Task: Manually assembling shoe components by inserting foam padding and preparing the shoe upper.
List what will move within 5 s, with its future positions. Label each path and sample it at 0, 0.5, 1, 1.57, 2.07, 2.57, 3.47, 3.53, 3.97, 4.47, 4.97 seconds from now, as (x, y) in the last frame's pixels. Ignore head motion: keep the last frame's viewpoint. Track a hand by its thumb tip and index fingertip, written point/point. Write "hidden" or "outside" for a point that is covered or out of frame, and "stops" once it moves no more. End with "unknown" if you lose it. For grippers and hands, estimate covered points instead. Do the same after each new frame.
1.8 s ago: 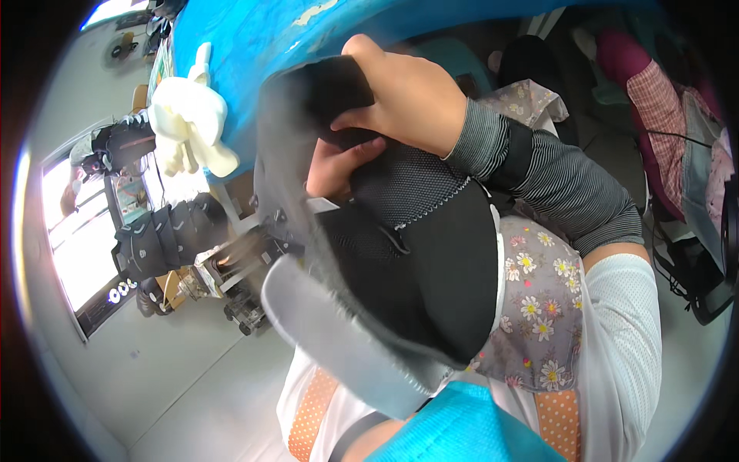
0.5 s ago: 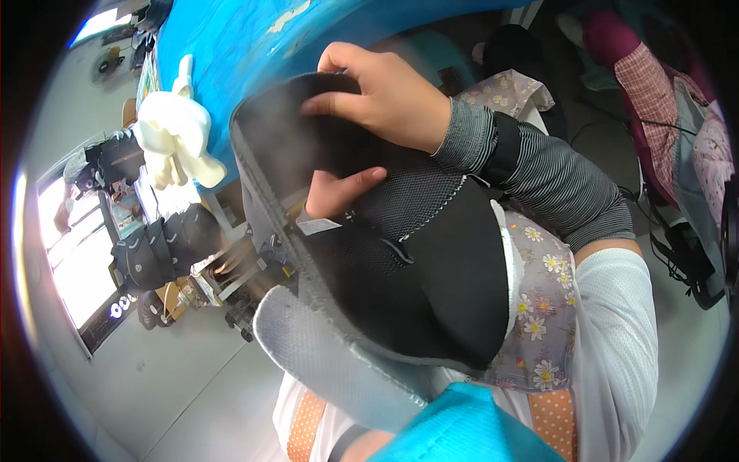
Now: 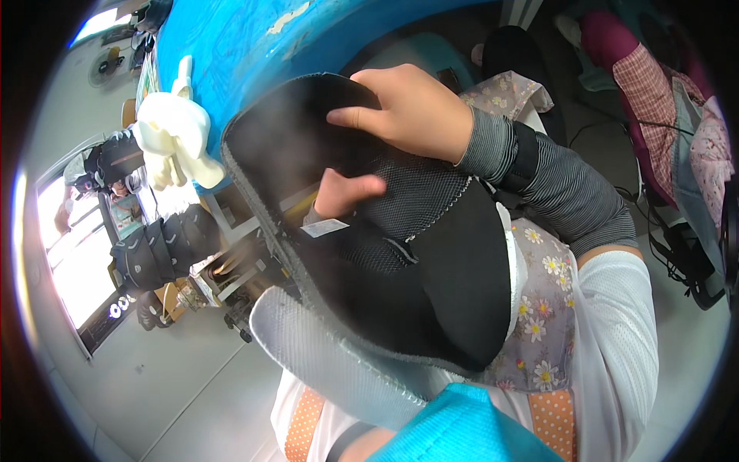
black padded shoe upper with white trim: (375, 248) (390, 234) (510, 108) (580, 133) (592, 142) (401, 131) (313, 74) (288, 72) (235, 119) (121, 353) (112, 277)
left hand: (381, 180)/(377, 125) (392, 189)/(393, 140) (397, 159)/(394, 132) (412, 186)/(404, 170) (340, 199)/(314, 108) (378, 219)/(273, 77) (234, 204)/(212, 133) (238, 237)/(199, 146) (255, 181)/(213, 170) (128, 353)/(132, 369) (105, 282)/(101, 310)
right hand: (339, 118)/(353, 97) (367, 143)/(370, 120) unknown

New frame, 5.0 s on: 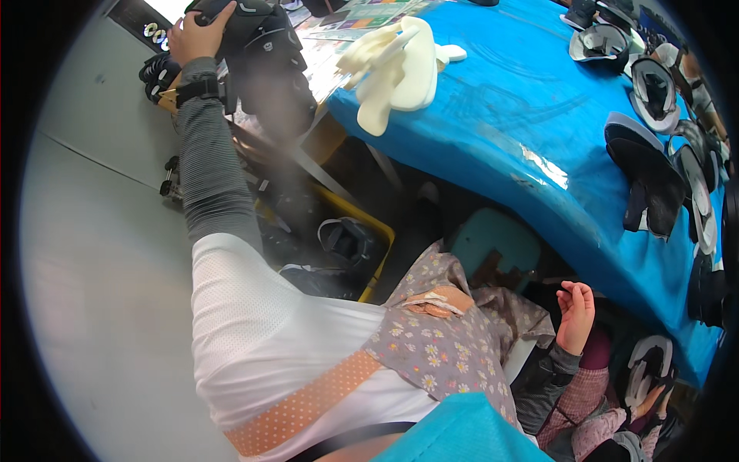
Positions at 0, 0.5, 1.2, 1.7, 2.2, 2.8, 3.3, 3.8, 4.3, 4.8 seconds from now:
black padded shoe upper with white trim: (231, 14) hidden hidden hidden hidden outside (258, 6) (264, 48) (266, 77) (270, 111)
stack of black shoe uppers: (271, 79) (271, 79) (271, 79) (242, 89) (260, 81) (278, 74) (283, 73) (285, 89) (294, 99) (295, 101)
left hand: (228, 5)/(188, 4) outside (202, 7)/(194, 23) (183, 21)/(186, 21) (263, 147)/(260, 145) (276, 140)/(295, 127) (282, 138)/(298, 129) (282, 144)/(301, 134) (281, 146)/(296, 129) (274, 152)/(291, 130)
right hand: (577, 285)/(574, 282) (568, 288)/(564, 286) (524, 269)/(526, 269) (293, 29)/(254, 0) (220, 46)/(201, 25) outside outside (177, 52)/(194, 36) (206, 50)/(221, 37) (238, 60)/(245, 41)

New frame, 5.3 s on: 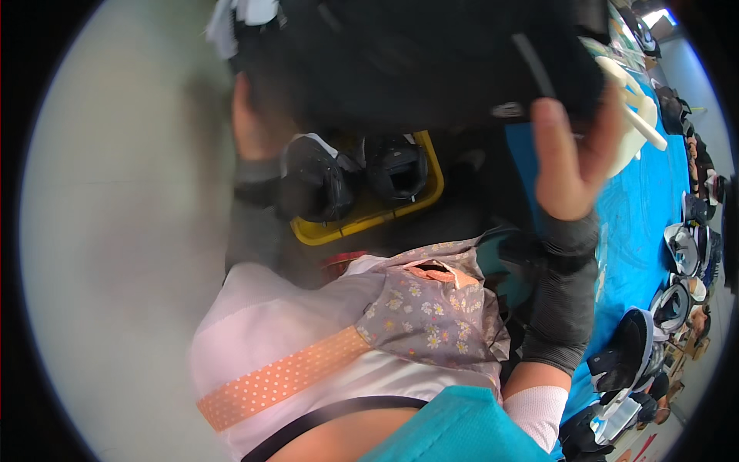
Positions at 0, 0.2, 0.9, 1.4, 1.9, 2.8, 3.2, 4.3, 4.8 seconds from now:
black padded shoe upper with white trim: (508, 58) (392, 82) (324, 101) (295, 112) (280, 118) (300, 113) hidden hidden hidden
stack of black shoe uppers: (398, 58) (337, 99) (343, 90) (351, 107) (335, 105) (348, 97) (356, 96) (367, 80) (364, 87)
left hand: (245, 77)/(265, 62) (216, 131)/(231, 118) (370, 60)/(380, 51) (266, 147)/(269, 144) (265, 123)/(251, 127) (294, 142)/(281, 106) (334, 131)/(333, 89) (363, 106)/(398, 86) (361, 98)/(379, 88)
right hand: (536, 104)/(567, 66) (434, 133)/(447, 103) (292, 189)/(280, 173) (401, 153)/(414, 133) (361, 130)/(375, 118) (392, 96)/(417, 66) (382, 102)/(374, 93) (481, 274)/(483, 263) (483, 297)/(486, 289)

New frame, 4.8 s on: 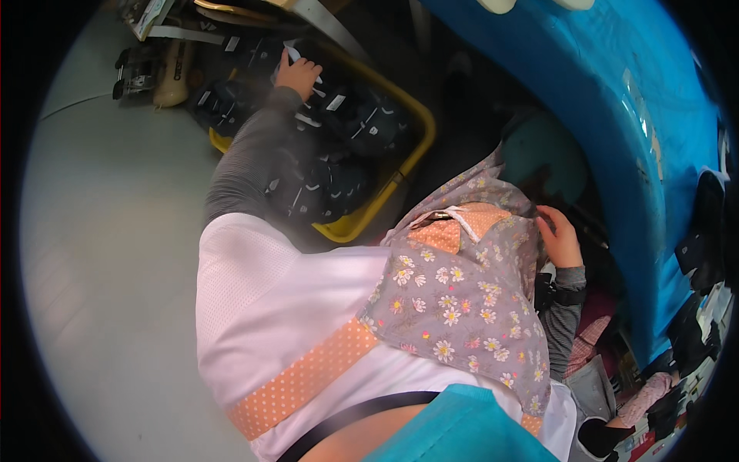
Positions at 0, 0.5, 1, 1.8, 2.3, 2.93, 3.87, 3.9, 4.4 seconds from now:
white wavy foam padding piece: outside outside outside outside outside (648, 109) (691, 249) (688, 245) (677, 233)
left hand: (308, 87)/(317, 67) (308, 81)/(316, 77) (477, 142)/(473, 135) outside outside (596, 219)/(616, 171) outside outside (647, 174)/(676, 115)
right hand: (540, 218)/(542, 206) (551, 260)/(553, 250) (570, 232)/(571, 222) (572, 241)/(574, 233) (581, 199)/(589, 184) (596, 188)/(639, 155) (662, 329)/(671, 293) (660, 327)/(669, 290) (652, 311)/(663, 278)

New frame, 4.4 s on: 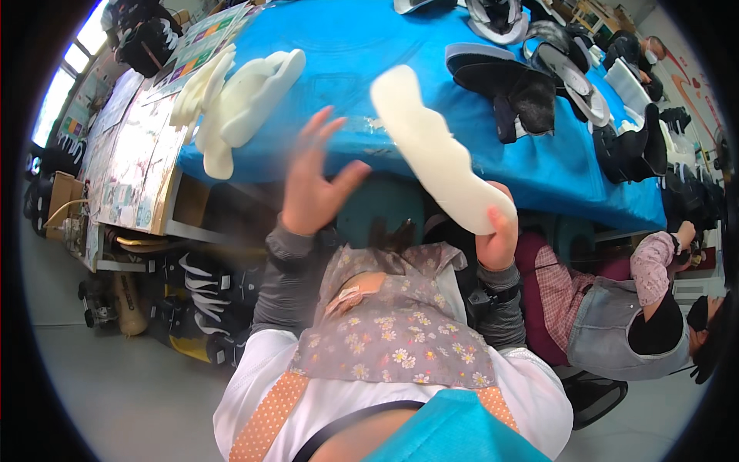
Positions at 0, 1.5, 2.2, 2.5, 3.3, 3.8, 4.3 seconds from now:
white wavy foam padding piece: (439, 152) (434, 210) (503, 209) (499, 205) (458, 170) (481, 143) (311, 142)
black shoe upper with grey lining: (508, 90) (508, 90) (496, 91) (432, 77) (419, 131) (399, 144) (424, 136)
left hand: (363, 164)/(338, 116) (422, 230)/(420, 170) (467, 64)/(451, 57) (393, 98)/(395, 87) (362, 75)/(361, 69) (358, 142)/(336, 121) (362, 157)/(349, 133)
right hand: (504, 206)/(490, 180) (448, 230)/(455, 191) (518, 225)/(518, 212) (518, 220)/(513, 203) (485, 180)/(473, 168) (509, 155)/(505, 145) (340, 126)/(337, 110)

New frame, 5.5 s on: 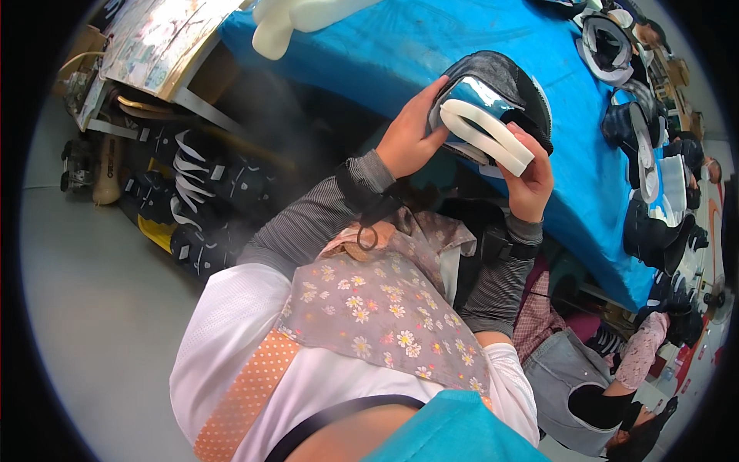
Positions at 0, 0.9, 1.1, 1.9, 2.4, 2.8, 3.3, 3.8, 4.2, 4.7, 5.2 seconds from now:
white wavy foam padding piece: (485, 133) (490, 132) (487, 132) (476, 126) (468, 126) (461, 123) (453, 121) (464, 114) (474, 111) (478, 112) (463, 91)
black shoe upper with grey lining: (499, 102) (498, 100) (497, 100) (496, 98) (498, 103) (499, 108) (501, 111) (508, 115) (505, 113) (505, 114) (502, 107)
left hand: (447, 124)/(443, 77) (439, 127)/(446, 77) (440, 126)/(446, 78) (444, 124)/(442, 78) (453, 107)/(457, 71) (440, 89)/(448, 70) (441, 89)/(456, 73) (468, 103)/(494, 70) (470, 99)/(500, 86) (477, 100)/(497, 93) (476, 61)/(502, 43)
right hand: (498, 158)/(514, 132) (501, 155)/(518, 131) (501, 157)/(517, 133) (493, 151)/(504, 122) (489, 153)/(500, 119) (473, 148)/(494, 123) (471, 147)/(487, 121) (478, 136)/(496, 111) (479, 130)/(493, 107) (481, 127)/(495, 108) (486, 119)/(493, 103)

